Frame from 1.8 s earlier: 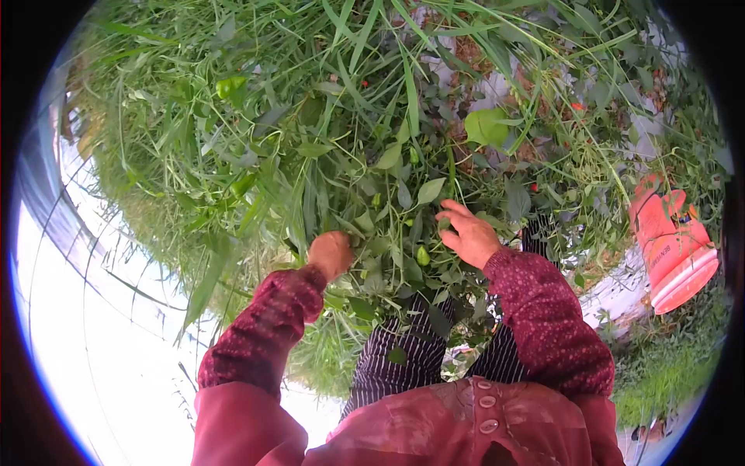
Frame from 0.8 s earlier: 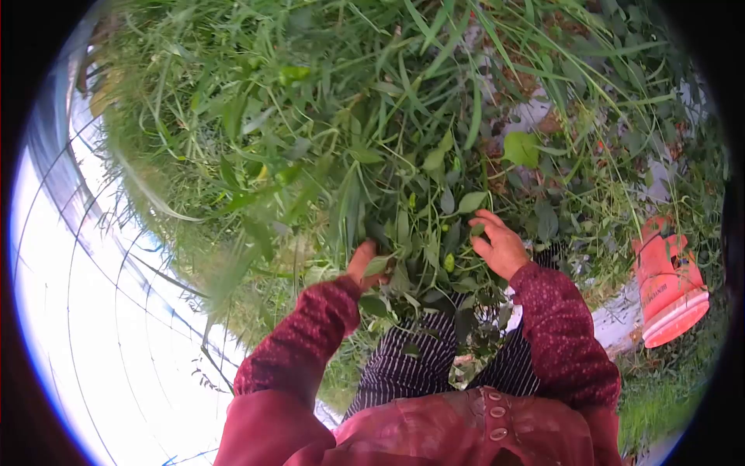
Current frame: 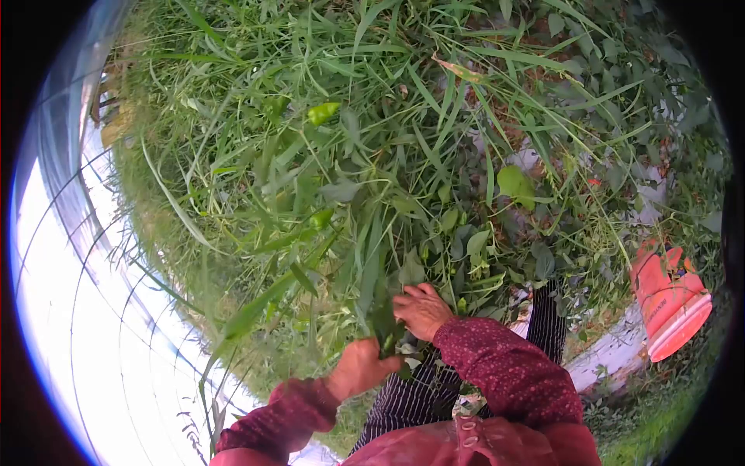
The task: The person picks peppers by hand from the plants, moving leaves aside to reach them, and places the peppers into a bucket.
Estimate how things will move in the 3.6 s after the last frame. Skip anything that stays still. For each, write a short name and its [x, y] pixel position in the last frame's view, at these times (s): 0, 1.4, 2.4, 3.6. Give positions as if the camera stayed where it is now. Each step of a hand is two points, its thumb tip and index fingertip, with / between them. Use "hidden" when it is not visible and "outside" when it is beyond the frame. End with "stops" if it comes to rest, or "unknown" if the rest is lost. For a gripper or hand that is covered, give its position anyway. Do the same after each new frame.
handful of green peppers: [390, 348] [292, 317] [234, 348] hidden
leafy pepper plant: [428, 270] [346, 279] [401, 267] [461, 240]
left hand: [403, 358]/[387, 349] [306, 321]/[296, 311] [258, 359]/[262, 339] [439, 171]/[437, 161]
right hand: [409, 327]/[393, 311] [310, 262]/[311, 251] [330, 296]/[325, 283] [557, 249]/[548, 231]

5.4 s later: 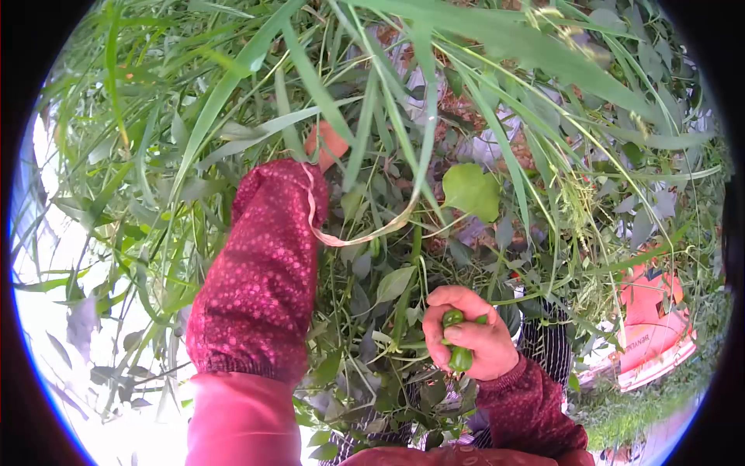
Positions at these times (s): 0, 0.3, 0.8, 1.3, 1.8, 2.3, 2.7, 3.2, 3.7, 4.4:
handful of green peppers: [459, 339] [455, 338] [464, 337] [466, 311] [465, 325] [463, 339] [469, 337] [484, 327] [501, 313] [483, 330]
leafy pepper plant: [398, 274] [398, 275] [405, 282] [436, 268] [422, 303] [456, 285] [451, 281] [451, 272] [375, 279] [387, 274]
left hand: [350, 131]/[347, 116] [331, 142]/[333, 132] [378, 221]/[385, 199] [416, 311]/[443, 285] [429, 366]/[457, 348] [447, 307]/[471, 276] [456, 316]/[489, 298] [477, 302]/[496, 298] [330, 186]/[329, 182] [358, 191]/[351, 187]
right hand: [449, 336]/[429, 300] [449, 331]/[429, 296] [459, 325]/[442, 295] [459, 283]/[460, 254] [413, 312]/[402, 285] [440, 314]/[421, 298] [451, 310]/[442, 305] [486, 290]/[475, 282] [506, 278]/[483, 262] [470, 304]/[452, 288]

